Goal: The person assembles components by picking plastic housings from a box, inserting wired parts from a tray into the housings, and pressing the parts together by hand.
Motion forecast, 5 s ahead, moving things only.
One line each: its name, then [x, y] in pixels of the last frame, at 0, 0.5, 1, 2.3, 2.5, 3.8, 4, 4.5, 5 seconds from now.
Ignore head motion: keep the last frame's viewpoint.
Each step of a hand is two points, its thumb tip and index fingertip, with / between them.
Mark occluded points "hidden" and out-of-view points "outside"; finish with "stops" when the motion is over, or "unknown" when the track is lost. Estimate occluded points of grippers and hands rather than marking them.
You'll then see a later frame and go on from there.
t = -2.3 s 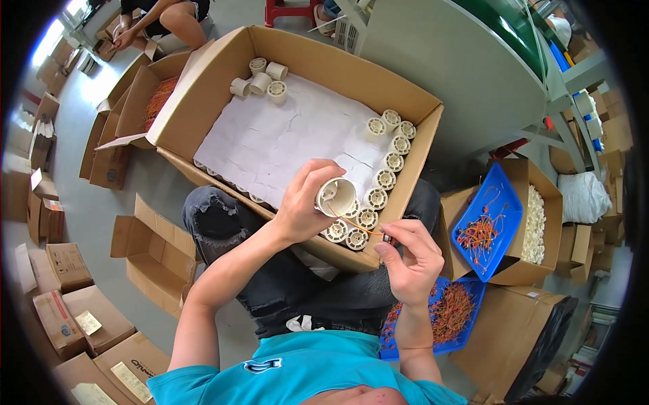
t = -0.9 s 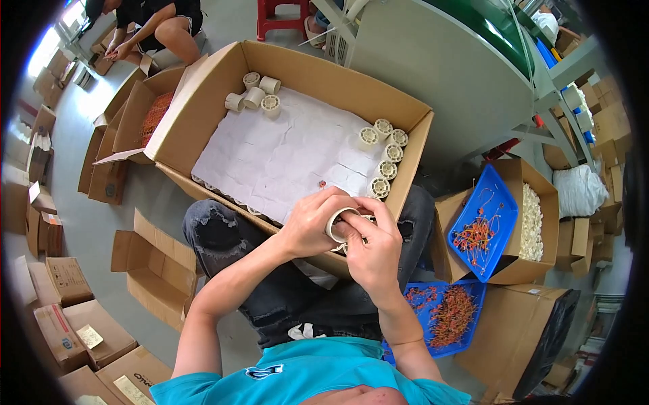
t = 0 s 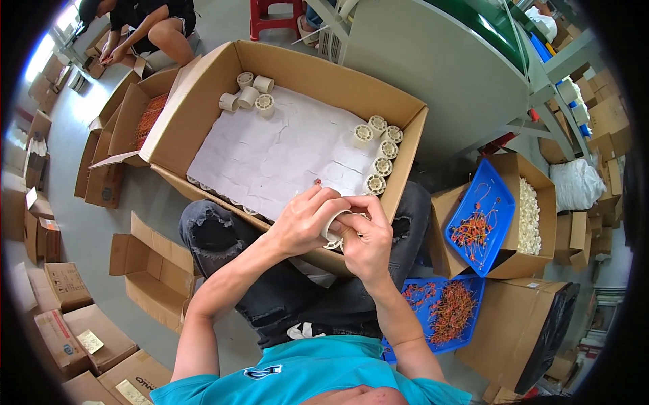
white cylindrical plastic housing: [337, 226] [317, 192] [386, 27] outside outside outside outside hidden hidden
white cylindrical plastic housing: [362, 135] [362, 135] [362, 135] [362, 135] [361, 132] [323, 237] [320, 196] [320, 196] [335, 210]
red part with orange wires: [323, 201] [313, 190] [387, 28] hidden hidden hidden hidden hidden hidden
red part with orange wires: [316, 182] hidden hidden [368, 235] [370, 247] [381, 218] [401, 197] [370, 216] [346, 211]
left hand: [336, 228]/[344, 205] [329, 200]/[322, 172] [400, 53]/[385, 10] [359, 152]/[367, 125] [359, 154]/[363, 128] [346, 254]/[354, 228] [351, 219]/[346, 182] [339, 207]/[332, 173] [343, 222]/[345, 189]
right hand: [334, 223]/[333, 213] [339, 196]/[338, 184] [316, 189]/[313, 187] [372, 240]/[367, 229] [372, 247]/[370, 237] [379, 219]/[379, 206] [400, 204]/[402, 190] [377, 223]/[381, 207] [350, 219]/[352, 203]

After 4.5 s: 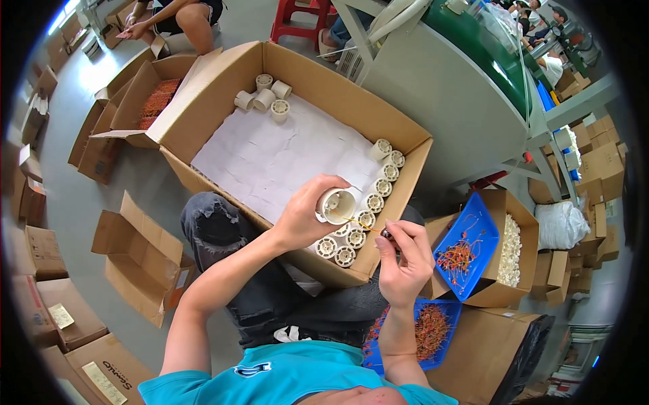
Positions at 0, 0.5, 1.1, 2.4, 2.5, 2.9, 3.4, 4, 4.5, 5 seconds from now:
white cylindrical plastic housing: [336, 206] [347, 220] [346, 226] [353, 235] [359, 228] [443, 74] hidden hidden [457, 3] [457, 3]
white cylindrical plastic housing: [380, 149] [380, 149] [380, 149] [380, 149] [380, 149] [380, 149] [380, 149] [380, 149] [381, 151] [363, 173]
red part with orange wires: [377, 230] [354, 223] hidden hidden hidden [425, 70] hidden hidden hidden hidden
red part with orange wires: hidden hidden hidden hidden hidden hidden hidden hidden [467, 273] [403, 227]
left hand: [345, 219]/[345, 186] [346, 233]/[354, 203] [347, 238]/[354, 214] [338, 242]/[352, 220] [344, 237]/[358, 211] [426, 92]/[432, 52] [435, 17]/[426, 9] [365, 168]/[378, 152] [376, 157]/[383, 147] [369, 198]/[365, 165]
right hand: [381, 237]/[388, 223] [356, 231]/[360, 216] [341, 231]/[340, 220] [340, 234]/[340, 224] [348, 230]/[349, 217] [409, 242]/[414, 229] [419, 289]/[425, 282] [470, 257]/[474, 255] [466, 274]/[477, 272] [402, 232]/[403, 221]

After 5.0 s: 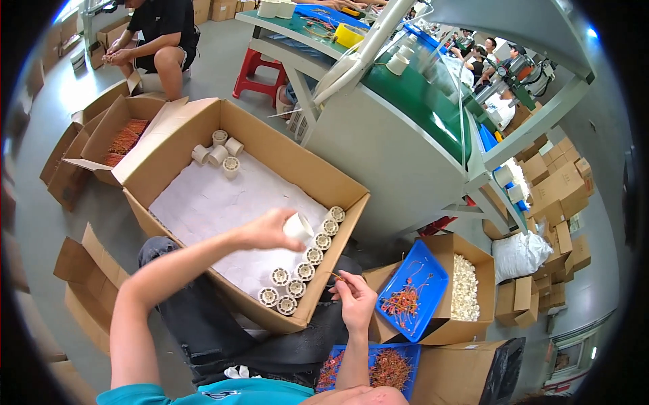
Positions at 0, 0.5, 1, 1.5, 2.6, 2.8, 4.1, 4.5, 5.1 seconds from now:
white cylindrical plastic housing: [297, 229] [282, 280] [277, 269] [269, 269] [279, 284] [278, 284] [393, 87] [381, 74] [390, 63]
red part with orange wires: [339, 277] [316, 285] [335, 265] [289, 279] [280, 283] hidden hidden hidden hidden
left hand: [302, 252]/[301, 221] [292, 303]/[297, 287] [288, 280]/[284, 256] [283, 278]/[274, 252] [286, 291]/[285, 273] [286, 289]/[285, 272] [400, 102]/[393, 73] [390, 71]/[384, 63] [328, 220]/[339, 209]
right hand: [338, 282]/[338, 272] [318, 287]/[320, 276] [353, 276]/[357, 266] [305, 287]/[309, 277] [277, 287]/[277, 276] [281, 285]/[277, 275] [338, 312]/[342, 304] [367, 332]/[371, 325] [403, 303]/[405, 297]

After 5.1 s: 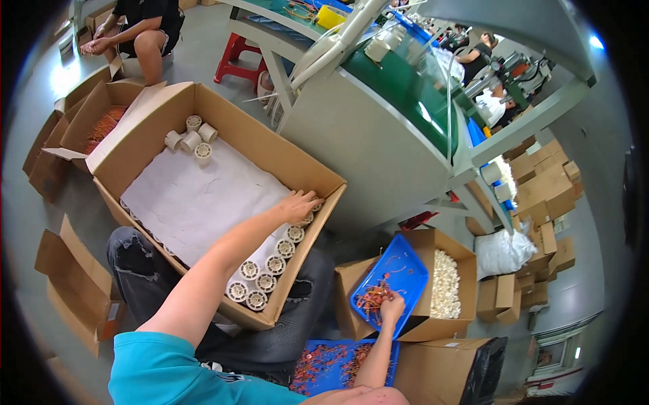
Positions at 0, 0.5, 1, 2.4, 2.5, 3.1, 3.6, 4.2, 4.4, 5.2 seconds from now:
white cylindrical plastic housing: [315, 204] [311, 205] [299, 196] [255, 269] [267, 288] [258, 293] [250, 258] [251, 258] [253, 258] [258, 269]
red part with orange wires: hidden [392, 301] [401, 298] [412, 284] [369, 289] [308, 274] [271, 281] [268, 272] [269, 271] hidden
left hand: [310, 210]/[321, 199] [315, 210]/[313, 197] [301, 203]/[287, 186] [272, 290]/[275, 275] [275, 310]/[280, 289] [265, 299]/[273, 278] [265, 263]/[256, 236] [261, 259]/[256, 235] [259, 261]/[257, 235] [257, 276]/[267, 249]
right hand: [386, 299]/[388, 293] [390, 306]/[395, 303] [399, 298]/[402, 291] [419, 286]/[425, 278] [373, 290]/[376, 278] [314, 280]/[318, 271] [288, 299]/[291, 289] [282, 294]/[285, 283] [279, 292]/[282, 280] [256, 270]/[255, 257]

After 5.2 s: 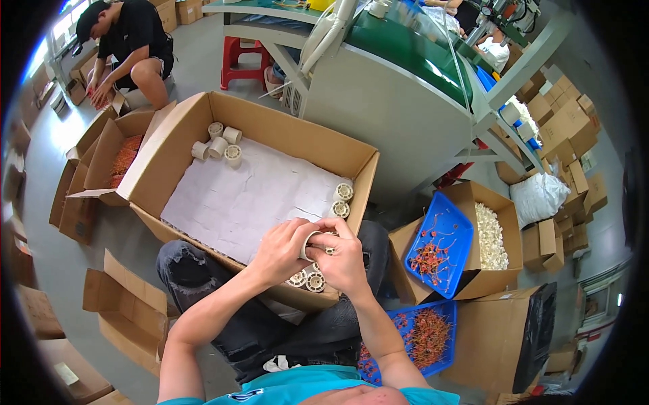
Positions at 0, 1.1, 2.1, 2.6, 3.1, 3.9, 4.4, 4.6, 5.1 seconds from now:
white cylindrical plastic housing: [312, 246] [313, 251] [370, 35] hidden hidden [359, 4] hidden hidden hidden
left hand: [310, 257]/[316, 227] [321, 258]/[323, 235] [355, 31]/[344, 8] unknown
right hand: [309, 251]/[306, 238] [314, 251]/[313, 243] [352, 303]/[354, 303] [327, 286]/[332, 284] [376, 320]/[379, 315] [300, 41]/[297, 29] [261, 109]/[254, 93] [380, 230]/[382, 220] [451, 269]/[455, 265]

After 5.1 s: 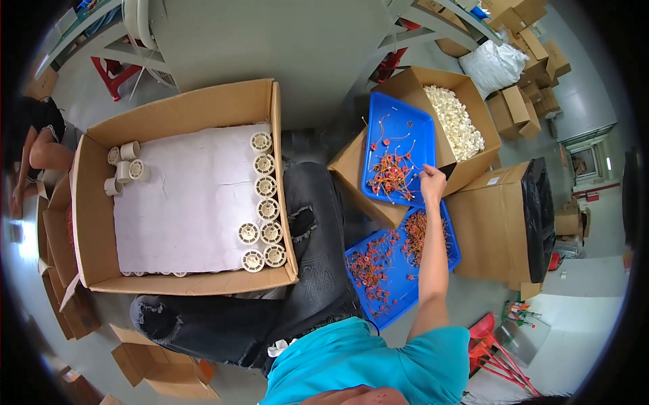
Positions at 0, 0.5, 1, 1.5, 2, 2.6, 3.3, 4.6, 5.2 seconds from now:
white cylindrical plastic housing: [113, 186] [113, 186] [109, 183] [106, 187] [217, 247] [248, 279] [244, 246] [240, 253] [242, 255]
red part with orange wires: [420, 173] [426, 157] [448, 226] [316, 245] [288, 242] [284, 240] [299, 224] [266, 261] [266, 263]
left hand: [199, 344]/[202, 339] [99, 231]/[94, 219] [114, 190]/[112, 172] [116, 194]/[105, 176] [236, 266]/[227, 219] [266, 308]/[261, 266] [258, 265]/[244, 230] [255, 255]/[237, 233] [257, 254]/[235, 243]
right hand: [421, 171]/[424, 165] [429, 157]/[432, 150] [461, 225]/[463, 216] [341, 238]/[333, 231] [291, 237]/[283, 226] [285, 236]/[278, 226] [314, 232]/[309, 221] [285, 268]/[281, 259] [283, 269]/[281, 259]

